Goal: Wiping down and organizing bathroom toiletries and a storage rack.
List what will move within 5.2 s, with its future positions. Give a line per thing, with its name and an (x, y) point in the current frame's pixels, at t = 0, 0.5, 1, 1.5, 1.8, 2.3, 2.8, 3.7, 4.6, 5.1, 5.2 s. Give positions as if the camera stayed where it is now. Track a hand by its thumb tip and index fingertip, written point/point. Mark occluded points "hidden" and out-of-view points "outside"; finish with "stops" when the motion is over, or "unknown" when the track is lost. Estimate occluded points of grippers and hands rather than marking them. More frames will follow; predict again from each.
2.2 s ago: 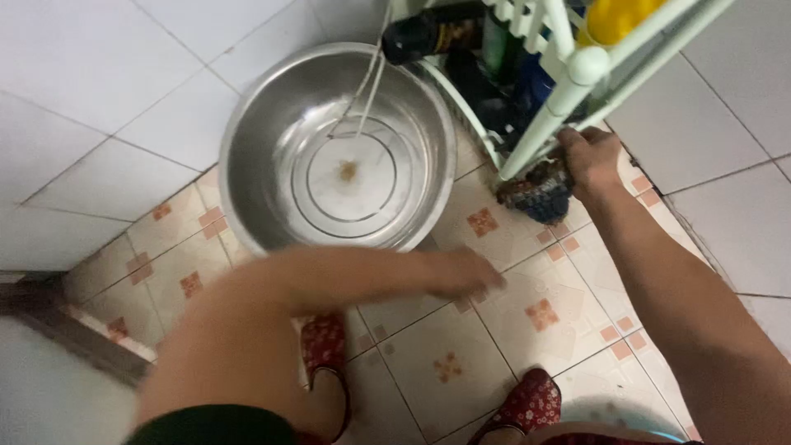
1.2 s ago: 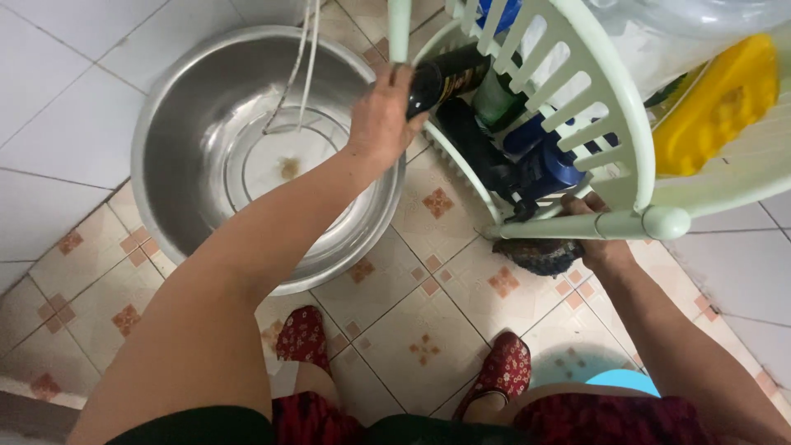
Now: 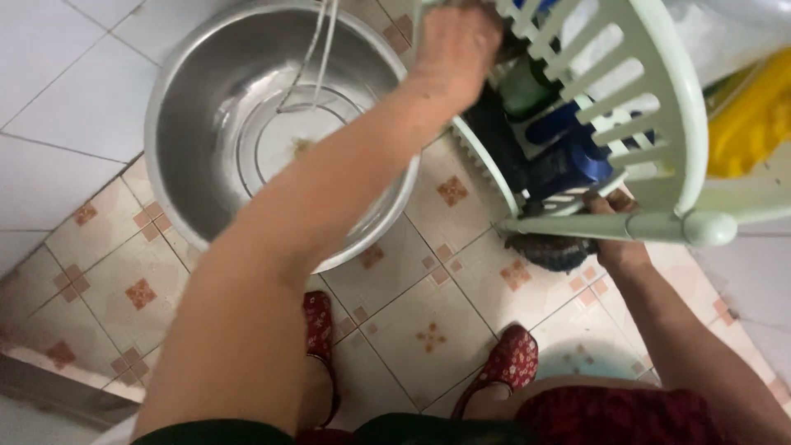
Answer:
black shampoo bottle with gold label: (504, 43) (536, 153) (578, 305) (586, 300) (626, 294) (600, 293) (567, 296) (573, 343) (595, 323) (531, 320) (535, 319)
dark patterned cleaning rag: (551, 248) (563, 256) (661, 301) (610, 313) (607, 300) (594, 322) (595, 292) (566, 314) (645, 269) outside outside
pale green plastic storage rack: (606, 117) (606, 117) (606, 117) (606, 117) (606, 117) (606, 117) (606, 117) (606, 117) (606, 117) (632, 64) (633, 58)
left hand: (474, 42)/(476, 60) (484, 170)/(420, 123) (521, 290)/(536, 279) (558, 313)/(564, 308) (643, 343)/(623, 252) (585, 321)/(579, 280) (565, 313)/(563, 291) (605, 332)/(592, 283) (579, 351)/(583, 309) (512, 341)/(541, 313) (512, 345)/(548, 305)
right hand: (588, 193)/(589, 199) (607, 204)/(600, 199) (738, 273)/(688, 278) (565, 299)/(583, 293) (555, 300)/(574, 288) (563, 326)/(568, 302) (589, 287)/(595, 279) (569, 327)/(571, 303) (648, 291)/(646, 281) outside outside

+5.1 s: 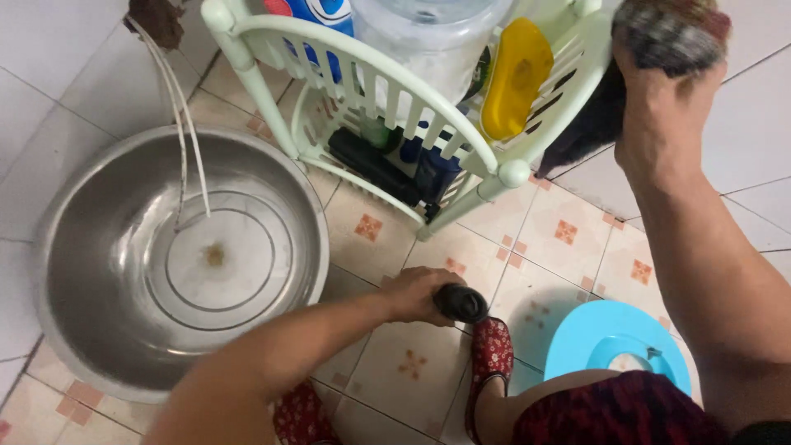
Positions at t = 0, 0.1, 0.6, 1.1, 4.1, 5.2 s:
black shampoo bottle with gold label: (455, 302) (456, 299) (378, 255) stops
dark patterned cleaning rag: (649, 56) (641, 52) (580, 4) (575, 6) (611, 281) (640, 267)
pale green plastic storage rack: (408, 105) (403, 103) (374, 99) (351, 93) (443, 104) (443, 104)
round green and black Raleigh lid: (478, 74) (478, 74) hidden hidden (455, 93) outside
left hand: (448, 325)/(463, 293) (448, 328)/(464, 285) (372, 260)/(390, 229) (157, 56)/(189, 40) (451, 115)/(507, 25) (477, 12)/outside
right hand: (619, 27)/(658, 14) (621, 26)/(640, 3) (568, 16)/outside (565, 19)/outside (619, 277)/(634, 279) (649, 276)/(657, 263)

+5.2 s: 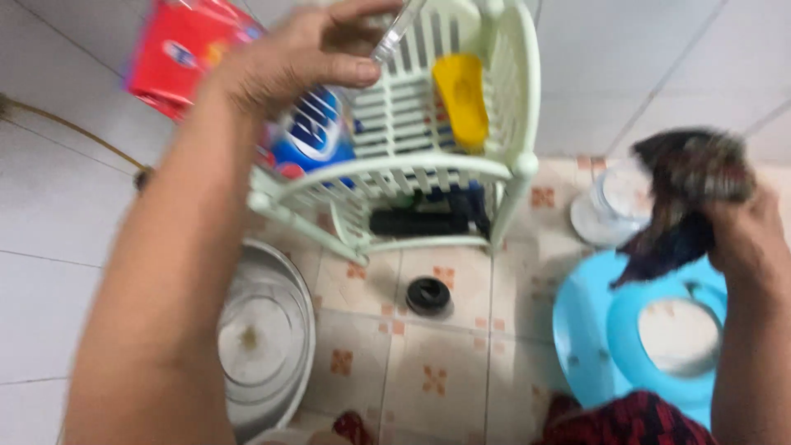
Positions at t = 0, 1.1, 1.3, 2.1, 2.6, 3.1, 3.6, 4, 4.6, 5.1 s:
dark patterned cleaning rag: (680, 192) (530, 331) (534, 325) (512, 318) (501, 327) (488, 343) (489, 338) (509, 337) (498, 339) (503, 356)
round green and black Raleigh lid: (395, 31) (628, 183) (646, 181) (640, 196) stops
red and blue Aba detergent bag: (241, 87) (241, 87) (241, 87) (241, 87) (276, 98) (278, 67) (263, 285) (343, 368) (335, 369) (335, 369)
left hand: (374, 83)/(403, 15) (647, 229)/(631, 153) (646, 223)/(651, 151) (513, 165)/(469, 102) (217, 50)/(222, 87) outside/(216, 43) (186, 255)/(195, 291) (319, 365)/(331, 368) (268, 381)/(267, 367) (439, 337)/(456, 266)
right hand: (692, 197)/(696, 179) (515, 335)/(487, 319) (537, 327)/(491, 309) (509, 322)/(495, 299) (505, 324)/(480, 298) (490, 339)/(466, 316) (493, 336)/(474, 314) (530, 328)/(509, 308) (518, 334)/(499, 313) (505, 350)/(483, 331)

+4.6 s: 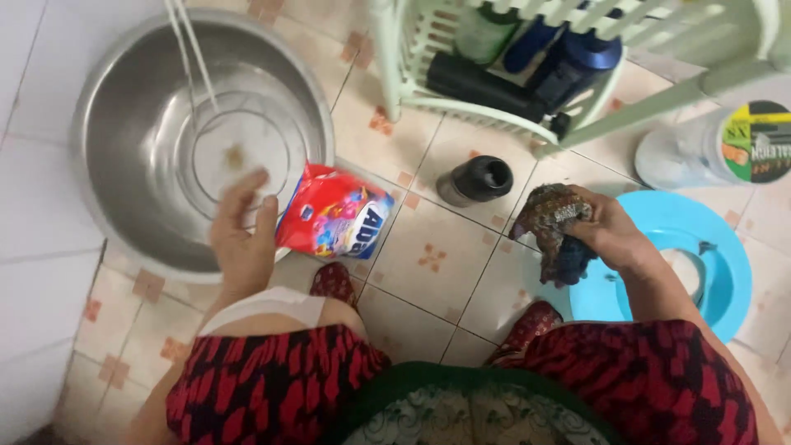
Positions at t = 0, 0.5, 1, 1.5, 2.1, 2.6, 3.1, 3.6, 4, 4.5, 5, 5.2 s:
black shampoo bottle with gold label: (475, 180) (475, 180) (536, 171) (510, 187) (509, 189) (495, 179) (595, 165) (598, 178) (683, 156) (724, 171) (676, 137) (664, 119)
dark patterned cleaning rag: (554, 229) (575, 249) (526, 258) (523, 253) (518, 259) (505, 260) stops
left hand: (274, 197)/(274, 180) (488, 208)/(551, 131) (526, 199)/(550, 156) (502, 211)/(530, 168) (503, 213)/(526, 171) (500, 208)/(496, 165) (571, 224)/(581, 187) (595, 220)/(577, 202) (663, 211)/(660, 165) (719, 213)/(703, 135) (655, 184)/(650, 138) (667, 154)/(654, 100)
right hand: (565, 229)/(548, 202) (562, 242)/(544, 216) (521, 255)/(504, 229) (513, 242)/(508, 224) (494, 258)/(488, 230) (515, 210)/(546, 139) (641, 155)/(641, 111) (632, 155)/(637, 113) (738, 132)/(731, 89) (786, 143)/(762, 98) (676, 156)/(733, 86) (622, 154)/(693, 105)

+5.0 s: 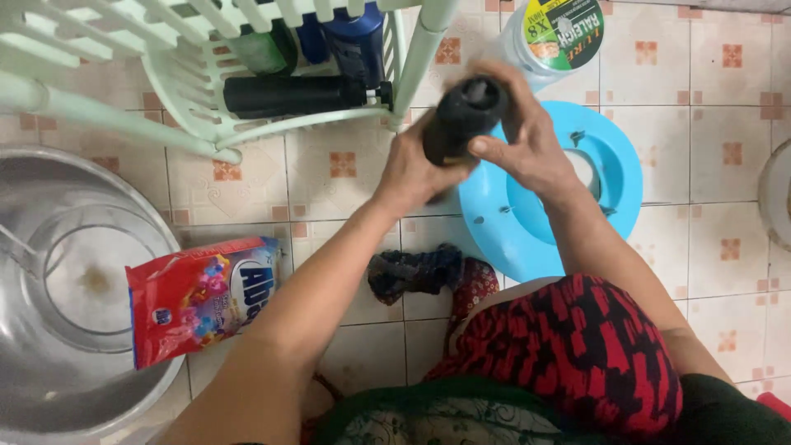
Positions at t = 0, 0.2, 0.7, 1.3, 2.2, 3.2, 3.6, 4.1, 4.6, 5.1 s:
black shampoo bottle with gold label: (460, 126) (455, 99) (461, 85) (455, 90) (449, 89) stops
dark patterned cleaning rag: (415, 273) (415, 273) (415, 273) (415, 273) (415, 273) (415, 273) (415, 273) (415, 273) (386, 275) (214, 169)
black Sunsilk pump bottle: (299, 95) (299, 95) (299, 95) (284, 92) (296, 87) (436, 204) (449, 200) (489, 167) (348, 177) (281, 181)
left hand: (477, 164)/(455, 120) (479, 125)/(444, 78) (453, 133)/(442, 72) (323, 105)/(317, 78) (303, 117)/(324, 60) (455, 184)/(459, 178) (480, 161)/(492, 156) (483, 209)/(478, 171) (351, 201)/(345, 156) (271, 199)/(234, 154)
right hand: (463, 150)/(481, 59) (440, 144)/(478, 71) (446, 126)/(454, 92) (443, 116)/(463, 86) (483, 119)/(490, 99) (505, 133)/(490, 83) (494, 122)/(518, 82) (551, 86)/(581, 60) (398, 289)/(371, 263) (319, 180)/(303, 140)

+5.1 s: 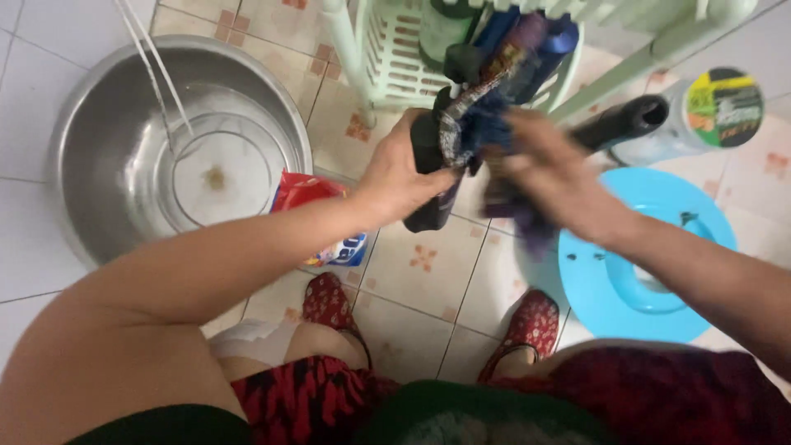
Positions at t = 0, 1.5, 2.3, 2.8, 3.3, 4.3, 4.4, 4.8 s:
dark patterned cleaning rag: (501, 117) (395, 62) (411, 81) (434, 63) (413, 79) (423, 55) (421, 65) (408, 120)
black Sunsilk pump bottle: (439, 161) (308, 93) (341, 124) (355, 89) (347, 110) (355, 117) (349, 111) (320, 119)
left hand: (455, 168)/(438, 121) (312, 75)/(302, 44) (308, 82)/(327, 46) (388, 121)/(338, 39) (387, 139)/(355, 80) (389, 129)/(363, 106) (384, 109)/(350, 86) (317, 110)/(321, 94)
right hand: (515, 164)/(508, 126) (345, 94)/(346, 76) (366, 110)/(366, 88) (410, 77)/(390, 75) (342, 102)/(349, 105) (372, 61)/(371, 86) (372, 83)/(369, 109) (384, 135)/(392, 157)

